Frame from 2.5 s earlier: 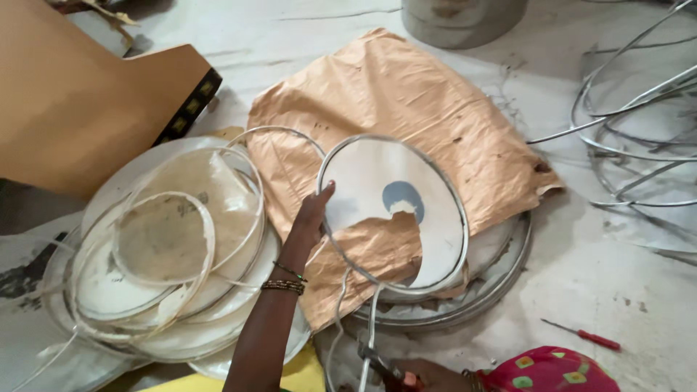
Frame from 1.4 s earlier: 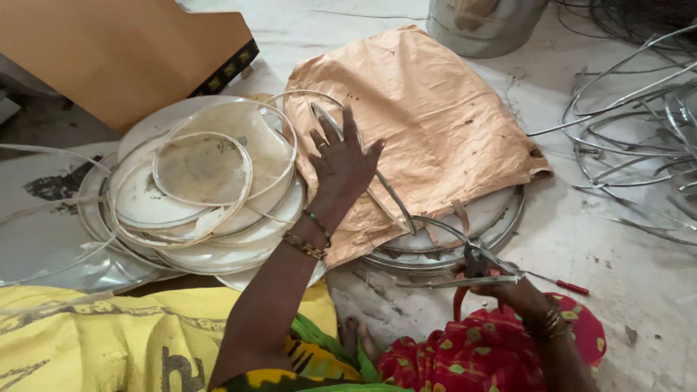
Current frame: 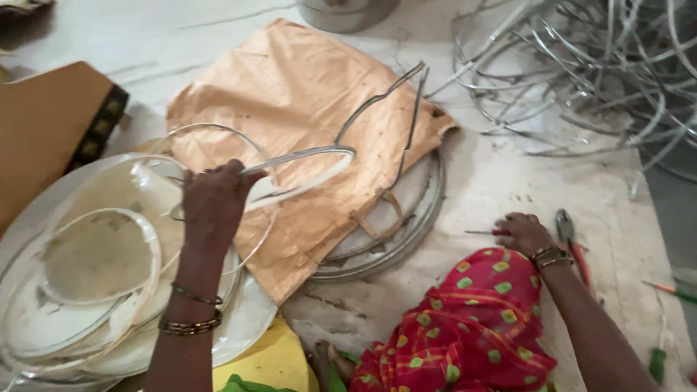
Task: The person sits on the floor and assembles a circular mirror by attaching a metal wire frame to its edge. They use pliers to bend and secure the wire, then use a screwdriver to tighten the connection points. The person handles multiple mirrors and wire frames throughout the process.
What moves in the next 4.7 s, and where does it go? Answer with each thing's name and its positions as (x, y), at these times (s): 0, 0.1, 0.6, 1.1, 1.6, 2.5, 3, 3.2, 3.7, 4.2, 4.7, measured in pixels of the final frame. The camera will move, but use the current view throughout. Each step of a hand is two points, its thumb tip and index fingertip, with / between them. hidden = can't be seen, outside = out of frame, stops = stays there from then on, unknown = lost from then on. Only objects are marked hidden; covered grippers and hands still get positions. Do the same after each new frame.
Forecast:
torn white disc with metal rim: (278, 180) (279, 188) (310, 265) (371, 283) (368, 284) (354, 299) (357, 298) (352, 307) (362, 314) (362, 315) (370, 333)
small red screwdriver: (493, 232) (491, 233) (409, 197) (398, 229) (399, 248) (386, 280) (433, 254) (402, 247) (396, 264) (385, 269) (370, 286)
left hand: (262, 173)/(239, 181) (258, 174)/(235, 185) (328, 228)/(317, 229) (362, 255)/(345, 251) (328, 194)/(319, 160) (303, 194)/(293, 198) (309, 220)/(271, 182) (309, 226)/(270, 193) (300, 238)/(273, 245) (301, 240)/(273, 247) (298, 274)/(277, 276)
right hand: (490, 237)/(490, 219) (492, 235)/(492, 226) (414, 199)/(410, 194) (395, 244)/(386, 224) (399, 261)/(389, 243) (387, 287)/(374, 269) (425, 268)/(404, 250) (426, 250)/(406, 234) (419, 281)/(409, 256) (404, 283)/(392, 258) (392, 286)/(380, 277)

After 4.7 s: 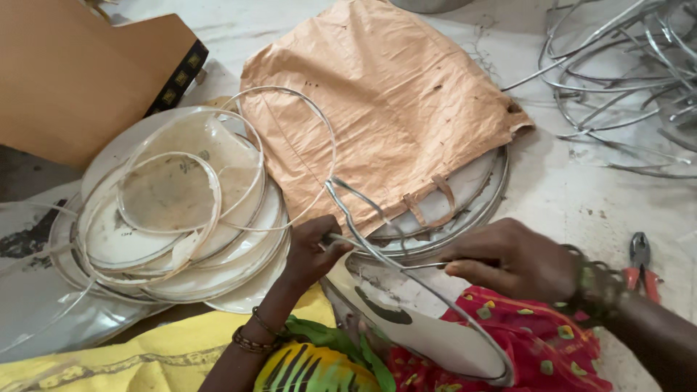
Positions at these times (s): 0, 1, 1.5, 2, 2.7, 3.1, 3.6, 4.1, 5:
torn white disc with metal rim: (414, 314) (397, 296) (397, 273) (387, 260) (381, 258) (395, 275) (389, 283) stops
small red screwdriver: (436, 265) (396, 237) (406, 208) (430, 214) (411, 215) (407, 232) (390, 243) (398, 242) (370, 242)
left hand: (353, 243)/(331, 241) (331, 227)/(316, 237) (344, 202)/(335, 214) (367, 200)/(344, 211) (360, 200)/(337, 213) (355, 227)/(332, 234) (345, 245)/(316, 247) (344, 248)/(317, 248) (341, 238)/(316, 243)
right hand: (452, 271)/(438, 261) (414, 238)/(405, 232) (401, 215)/(402, 198) (428, 218)/(432, 206) (409, 226)/(412, 216) (414, 241)/(417, 228) (398, 258)/(389, 245) (407, 245)/(396, 257) (377, 248)/(378, 247)

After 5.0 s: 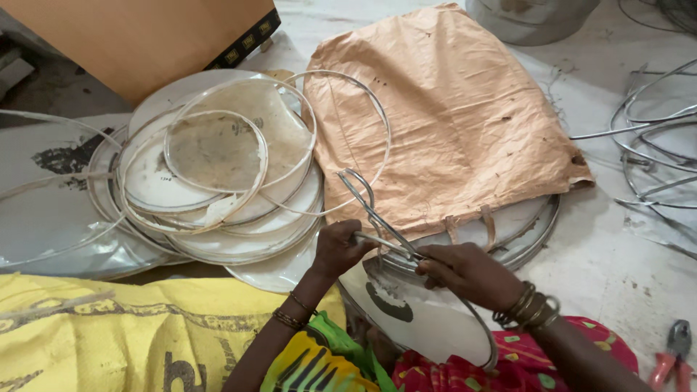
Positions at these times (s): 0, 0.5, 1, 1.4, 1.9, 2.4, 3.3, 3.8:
torn white disc with metal rim: (416, 303) (414, 301) (407, 309) (414, 286) (411, 275) (407, 271) (411, 268) (415, 278)
small red screwdriver: (414, 256) (419, 255) (421, 238) (422, 224) hidden hidden (382, 222) (398, 232)
left hand: (381, 243)/(353, 241) (378, 245)/(348, 242) (373, 241)/(347, 238) (377, 224)/(356, 228) (375, 218)/(358, 222) (370, 210)/(361, 213) (376, 213)/(361, 218) (374, 221)/(361, 224)
right hand: (422, 264)/(419, 263) (431, 263)/(417, 271) (412, 262)/(399, 270) (434, 240)/(423, 226) (425, 222)/(428, 211) (417, 212)/(421, 205) (366, 249)/(367, 239) (387, 238)/(379, 240)

